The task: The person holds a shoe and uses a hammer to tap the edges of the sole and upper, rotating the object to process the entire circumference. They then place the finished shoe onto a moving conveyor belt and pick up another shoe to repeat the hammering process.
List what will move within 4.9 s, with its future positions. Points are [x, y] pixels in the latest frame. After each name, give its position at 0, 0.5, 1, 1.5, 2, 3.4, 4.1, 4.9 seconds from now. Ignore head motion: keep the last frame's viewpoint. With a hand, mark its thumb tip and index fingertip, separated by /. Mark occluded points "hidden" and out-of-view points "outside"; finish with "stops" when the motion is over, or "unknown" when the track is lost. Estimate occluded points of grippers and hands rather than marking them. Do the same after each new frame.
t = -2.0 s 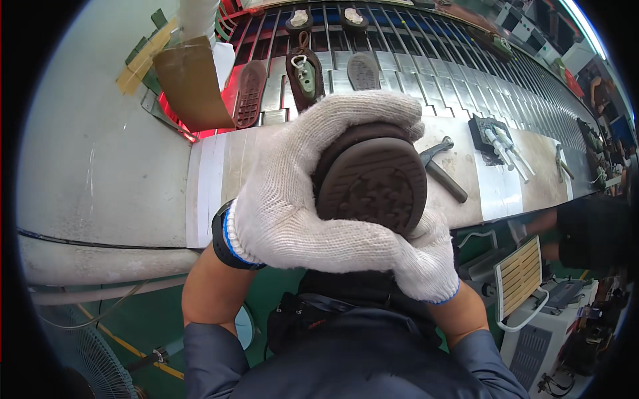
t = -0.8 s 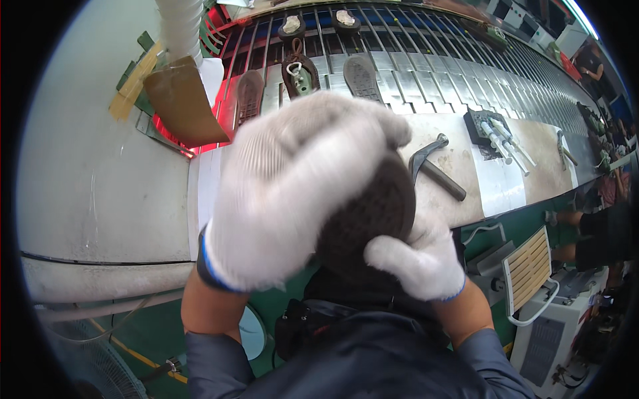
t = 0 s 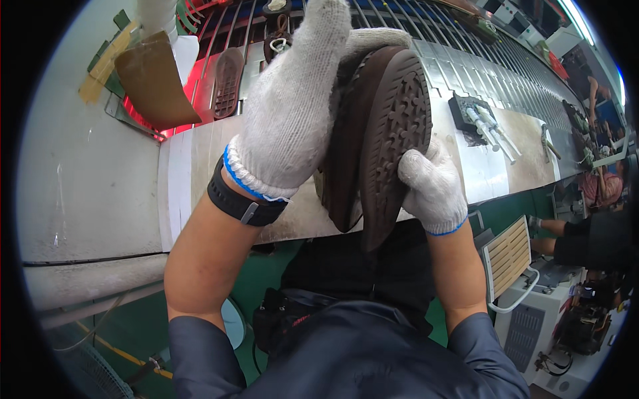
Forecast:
brown moccasin shoe with rubber sole: [375, 145] [343, 171] [241, 224] [236, 217] [248, 211] [250, 215] [252, 212] [264, 190]
left hand: [315, 7]/[391, 42] [322, 147]/[333, 58] [163, 267]/[216, 165] [186, 206]/[185, 177] [213, 187]/[186, 159] [264, 270]/[223, 171] [277, 290]/[218, 171] [229, 144]/[238, 135]
right hand: [403, 158]/[374, 133] [356, 216]/[337, 196] [291, 261]/[292, 241] [263, 268]/[269, 242] [273, 248]/[283, 225] [286, 260]/[267, 210] [289, 253]/[259, 216] [282, 215]/[251, 162]

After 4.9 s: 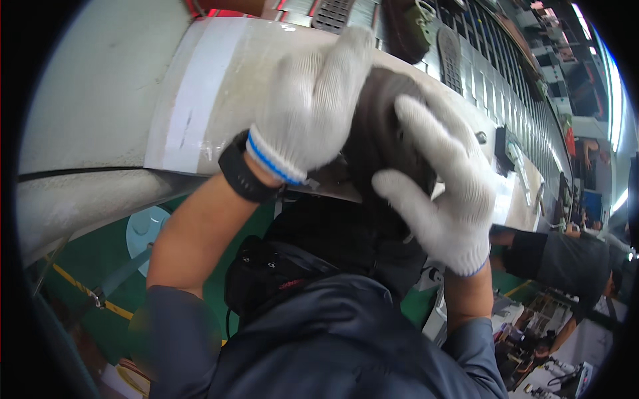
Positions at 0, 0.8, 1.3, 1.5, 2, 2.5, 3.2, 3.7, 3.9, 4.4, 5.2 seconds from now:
brown moccasin shoe with rubber sole: [384, 145] [405, 133] [411, 132] [412, 132] [443, 140] [443, 150] [357, 168] [364, 165] [364, 162] [383, 153] [405, 142]
left hand: [365, 66]/[359, 60] [387, 24]/[391, 19] [403, 33]/[403, 39] [406, 40]/[403, 31] [430, 235]/[434, 61] [432, 245]/[421, 107] [342, 228]/[332, 139] [331, 198]/[341, 138] [340, 200]/[346, 140] [355, 188]/[350, 146] [393, 170]/[372, 138]
right hand: [390, 182]/[404, 109] [408, 137]/[430, 82] [409, 149]/[427, 93] [413, 149]/[430, 91] [442, 170]/[480, 132] [438, 194]/[465, 166] [387, 194]/[404, 169] [385, 191]/[401, 169] [387, 187]/[403, 162] [406, 176]/[428, 147] [429, 160]/[441, 140]

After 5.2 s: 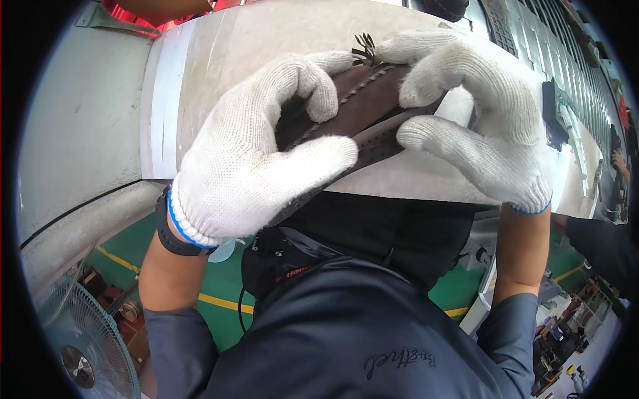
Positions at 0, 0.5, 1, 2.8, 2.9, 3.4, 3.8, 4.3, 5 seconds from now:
brown moccasin shoe with rubber sole: [359, 112] [364, 107] [383, 95] [382, 100] [376, 105] [380, 107] [315, 141] [353, 138] [362, 144]
left hand: [346, 153]/[307, 116] [366, 163]/[314, 115] [362, 163]/[314, 115] [362, 166]/[313, 118] [362, 173]/[314, 116] [362, 167]/[326, 114] [259, 61]/[289, 57] [321, 14]/outside [349, 27]/[350, 0]
right hand: [410, 132]/[420, 98] [400, 139]/[418, 103] [434, 130]/[419, 51] [419, 142]/[401, 61] [411, 142]/[402, 59] [402, 147]/[391, 60] [362, 143]/[367, 86] [404, 153]/[401, 148] [379, 74]/[385, 68]

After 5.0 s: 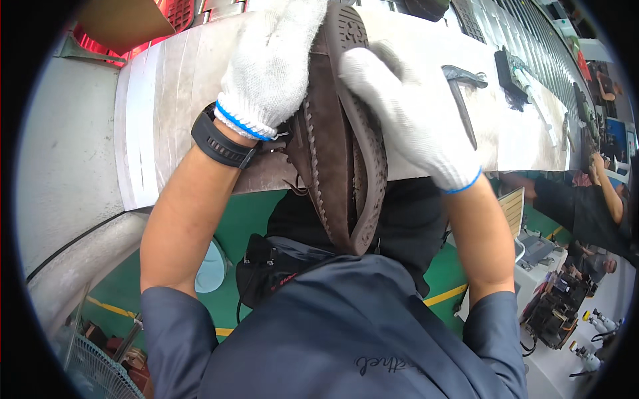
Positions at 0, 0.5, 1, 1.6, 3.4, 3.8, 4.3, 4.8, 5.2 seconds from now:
left hand: [314, 28]/[312, 4] [312, 2]/[351, 18] [321, 11]/[325, 11] [327, 29]/outside [337, 15]/outside [338, 11]/outside [343, 13]/outside [337, 14]/outside [344, 14]/outside
right hand: [348, 65]/[350, 62] [372, 144]/[374, 144] [359, 140]/[367, 139] [365, 167]/[354, 97] [360, 209]/[369, 87] [356, 210]/[368, 84] [352, 211]/[366, 81] [351, 204]/[366, 81] [349, 197]/[365, 80]

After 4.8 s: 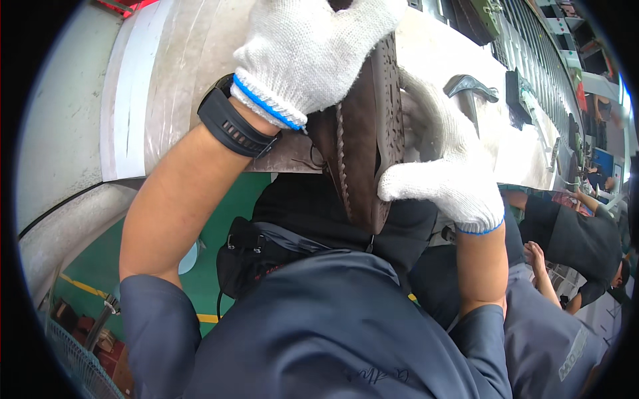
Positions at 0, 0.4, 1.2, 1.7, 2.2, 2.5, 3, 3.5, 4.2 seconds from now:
brown moccasin shoe with rubber sole: [364, 120] [363, 116] [363, 117] [368, 111] [362, 109] [373, 105] [367, 111] [365, 120] [374, 122]
shoemaker's hammer: [467, 98] [467, 98] [467, 98] [466, 98] [496, 113] [499, 90] [505, 77] [494, 185] [481, 277]
left hand: [392, 1]/outside [401, 4]/outside [389, 2]/outside [389, 8]/outside [346, 10]/outside [356, 14]/outside [386, 1]/outside [403, 1]/outside [418, 19]/outside
right hand: [372, 196]/[393, 74] [374, 188]/[392, 73] [372, 109]/[388, 73] [451, 97]/[461, 75] [442, 132]/[419, 97] [461, 71]/[437, 49] [440, 86]/[418, 61] [428, 221]/[422, 173] [418, 270]/[438, 235]

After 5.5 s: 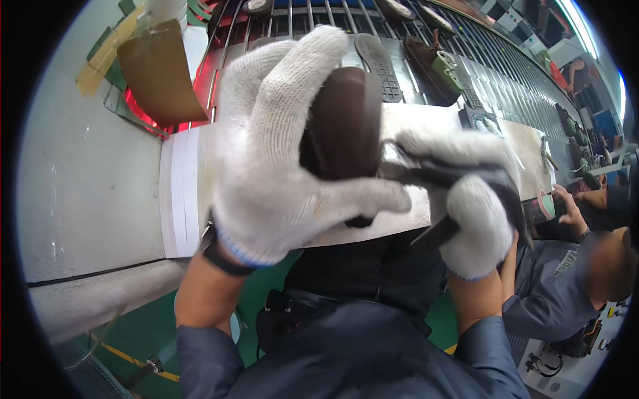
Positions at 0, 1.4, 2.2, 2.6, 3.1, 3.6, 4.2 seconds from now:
brown moccasin shoe with rubber sole: [344, 135] [356, 190] [386, 177] [380, 173] [369, 178] [354, 220] [358, 266]
shoemaker's hammer: [464, 178] [441, 245] [445, 162] [439, 97] [451, 165] [441, 172] [441, 172]
left hand: [379, 187]/[325, 48] [370, 264]/[340, 162] [393, 214]/[373, 128] [387, 219]/[368, 132] [375, 197]/[352, 125] [281, 188]/[337, 149] [236, 184]/[366, 177]
right hand: [445, 187]/[421, 141] [417, 255]/[422, 224] [434, 164]/[420, 141] [420, 92]/[404, 101] [425, 173]/[420, 155] [410, 287]/[341, 269] [373, 329]/[366, 272]

